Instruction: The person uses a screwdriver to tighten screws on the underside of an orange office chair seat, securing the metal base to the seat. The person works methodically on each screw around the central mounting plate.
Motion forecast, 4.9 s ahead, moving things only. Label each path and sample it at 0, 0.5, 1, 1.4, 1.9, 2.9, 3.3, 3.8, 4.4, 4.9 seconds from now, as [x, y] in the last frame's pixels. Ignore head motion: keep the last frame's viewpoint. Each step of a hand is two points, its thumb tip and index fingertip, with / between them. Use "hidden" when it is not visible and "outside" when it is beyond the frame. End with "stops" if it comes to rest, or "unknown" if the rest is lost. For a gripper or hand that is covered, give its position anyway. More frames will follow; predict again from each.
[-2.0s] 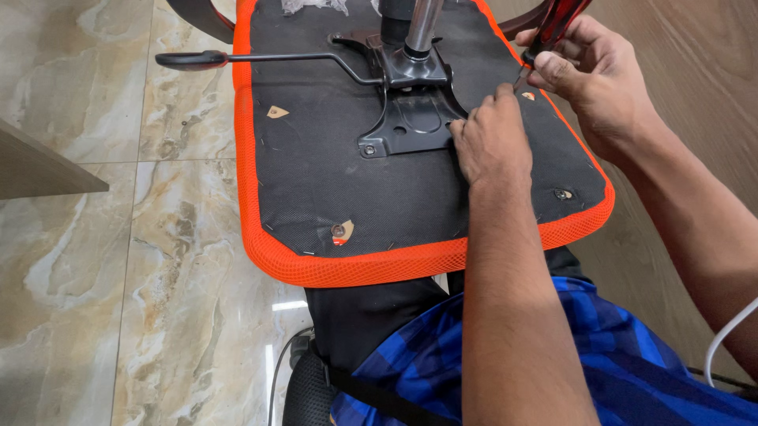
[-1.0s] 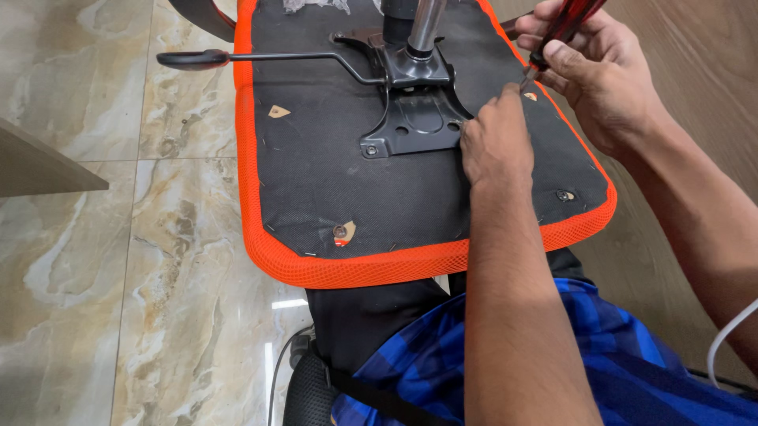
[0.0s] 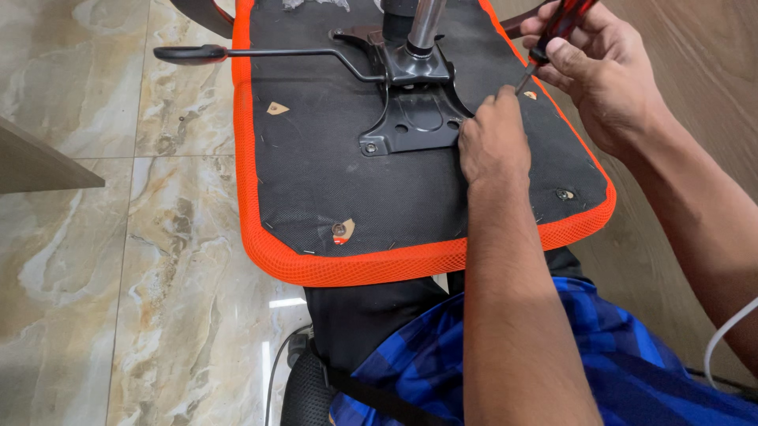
red and black screwdriver: [550, 38] [550, 38] [532, 36] [555, 35] [559, 39] [558, 43] [557, 41] [559, 44] [566, 47] [559, 45]
left hand: [514, 122]/[505, 92] [514, 132]/[504, 97] [511, 132]/[502, 103] [513, 134]/[503, 105] [513, 142]/[507, 106] [509, 122]/[505, 100] [508, 140]/[504, 108] [504, 142]/[504, 110] [505, 129]/[505, 108] [506, 123]/[505, 107]
right hand: [560, 57]/[559, 30] [547, 65]/[538, 45] [538, 66]/[530, 46] [530, 62]/[529, 47] [535, 59]/[547, 35] [538, 55]/[550, 30] [543, 51]/[544, 32] [549, 56]/[549, 37] [538, 63]/[552, 40] [529, 59]/[542, 39]

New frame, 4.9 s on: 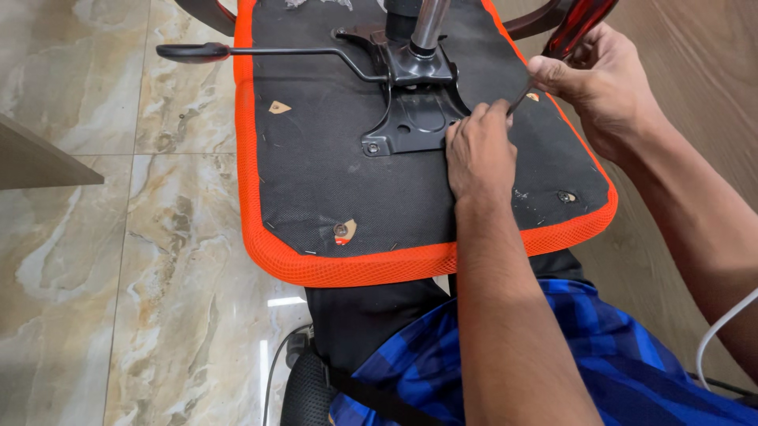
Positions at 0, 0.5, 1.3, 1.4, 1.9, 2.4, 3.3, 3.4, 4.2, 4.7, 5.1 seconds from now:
red and black screwdriver: [560, 46] [559, 40] [547, 45] [548, 46] [547, 45] [558, 44] [558, 42] [557, 45] [545, 43] [543, 45] [564, 45]
left hand: [506, 124]/[506, 108] [505, 133]/[504, 109] [506, 146]/[501, 111] [504, 139]/[503, 108] [506, 142]/[502, 108] [508, 145]/[502, 107] [506, 141]/[500, 109] [510, 125]/[502, 108] [507, 143]/[502, 110] stops
right hand: [530, 60]/[543, 40] [531, 60]/[541, 43] [547, 65]/[541, 45] [535, 62]/[537, 42] [537, 63]/[530, 43] [527, 63]/[542, 40] [542, 63]/[545, 39] [534, 63]/[541, 41] [548, 64]/[542, 41] [542, 72]/[532, 51] [531, 58]/[548, 44]

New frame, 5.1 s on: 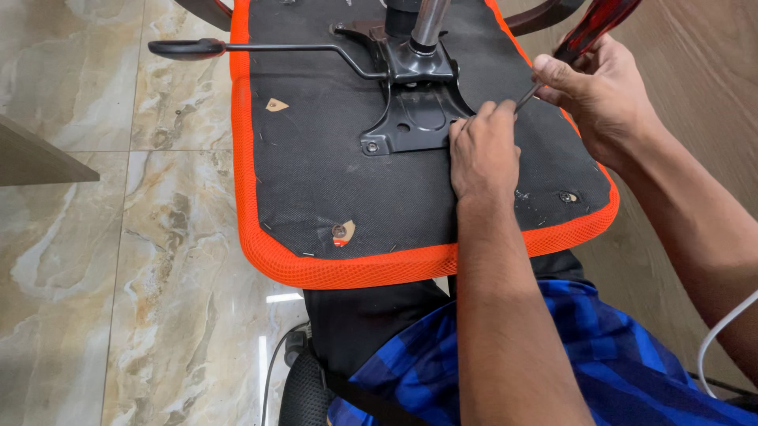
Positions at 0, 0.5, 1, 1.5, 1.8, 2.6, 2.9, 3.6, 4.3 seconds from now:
red and black screwdriver: [571, 47] [565, 53] [572, 53] [561, 49] [549, 51] [558, 49] [561, 47] [563, 53] [567, 48]
left hand: [511, 145]/[511, 110] [511, 126]/[512, 108] [514, 129]/[511, 111] [513, 129]/[508, 109] [511, 145]/[505, 111] [516, 129]/[508, 104] [511, 142]/[510, 107] [507, 136]/[509, 103] [507, 138]/[514, 112]
right hand: [537, 60]/[554, 46] [533, 67]/[550, 52] [542, 62]/[564, 45] [536, 68]/[552, 46] [547, 72]/[548, 47] [538, 67]/[545, 52] [543, 66]/[540, 45] [542, 73]/[549, 56] [551, 48]/[576, 31]

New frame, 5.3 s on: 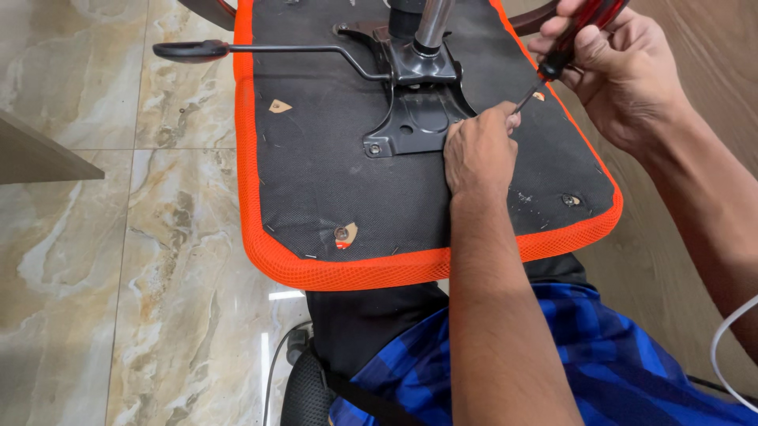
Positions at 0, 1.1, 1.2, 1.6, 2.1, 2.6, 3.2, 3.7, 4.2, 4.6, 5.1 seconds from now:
red and black screwdriver: [566, 47] [560, 26] [561, 22] [564, 30] [572, 33] [571, 33] [574, 36] [578, 47] [571, 42] [583, 50] [581, 49]
left hand: [509, 125]/[515, 115] [515, 114]/[509, 116] [513, 115]/[509, 114] [513, 120]/[506, 119] [508, 127]/[510, 122] [511, 123]/[511, 123] [522, 117]/[513, 112] [515, 124]/[513, 127] stops
right hand: [578, 21]/[566, 5] [543, 43]/[543, 21] [545, 43]/[543, 19] [543, 66]/[538, 36] [544, 73]/[533, 52] [541, 67]/[537, 52] [542, 70]/[534, 62] [551, 67]/[527, 68] [548, 60]/[535, 65] [595, 53]/[564, 20] [587, 41]/[575, 34]

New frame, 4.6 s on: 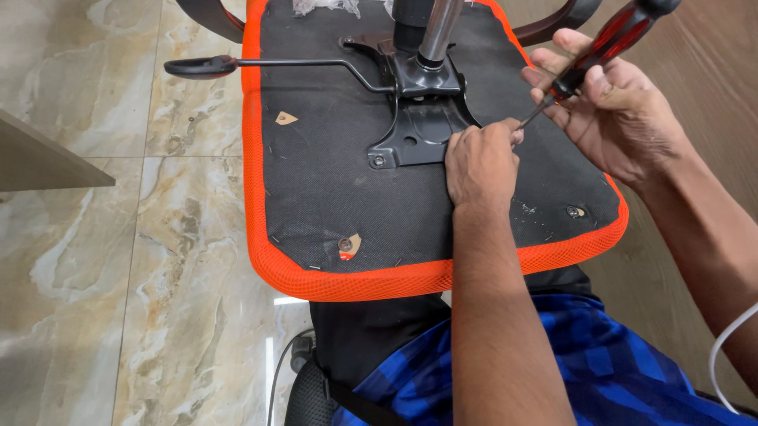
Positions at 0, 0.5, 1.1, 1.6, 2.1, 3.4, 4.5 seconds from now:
red and black screwdriver: [582, 67] [580, 66] [566, 65] [534, 52] [417, 55] [426, 50] [525, 77]
left hand: [512, 143]/[516, 134] [513, 140]/[514, 133] [512, 136]/[510, 136] [514, 107]/[506, 107] [419, 103]/[420, 105] [427, 105]/[429, 110] [505, 118]/[495, 138]
right hand: [593, 71]/[562, 38] [585, 59]/[573, 51] [572, 49]/[562, 46] [541, 42]/[527, 31] [444, 135]/[430, 100] [441, 112]/[449, 100] [527, 113]/[528, 100]

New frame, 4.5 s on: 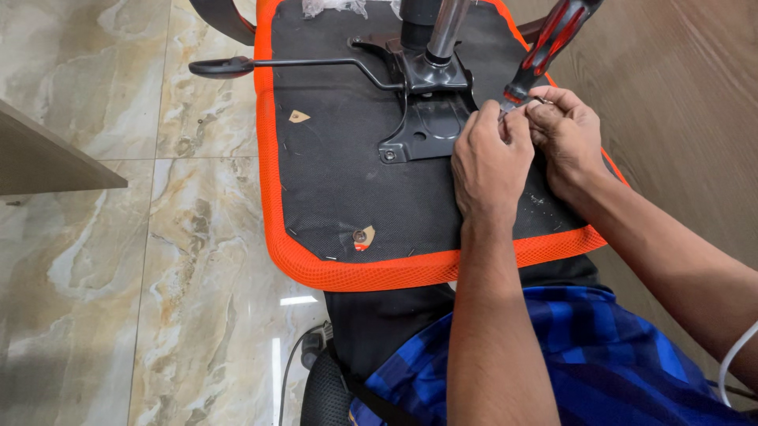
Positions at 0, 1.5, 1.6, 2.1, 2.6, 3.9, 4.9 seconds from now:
red and black screwdriver: [533, 69] [566, 70] [565, 67] [566, 71] stops
left hand: [514, 110]/[503, 129] [547, 109]/[537, 126] [547, 109]/[535, 130] stops
right hand: [534, 106]/[535, 93] [549, 102]/[555, 97] [550, 99]/[553, 98] [556, 96]/[560, 96] [545, 97]/[558, 105] [546, 99]/[559, 103] [550, 102]/[556, 98]

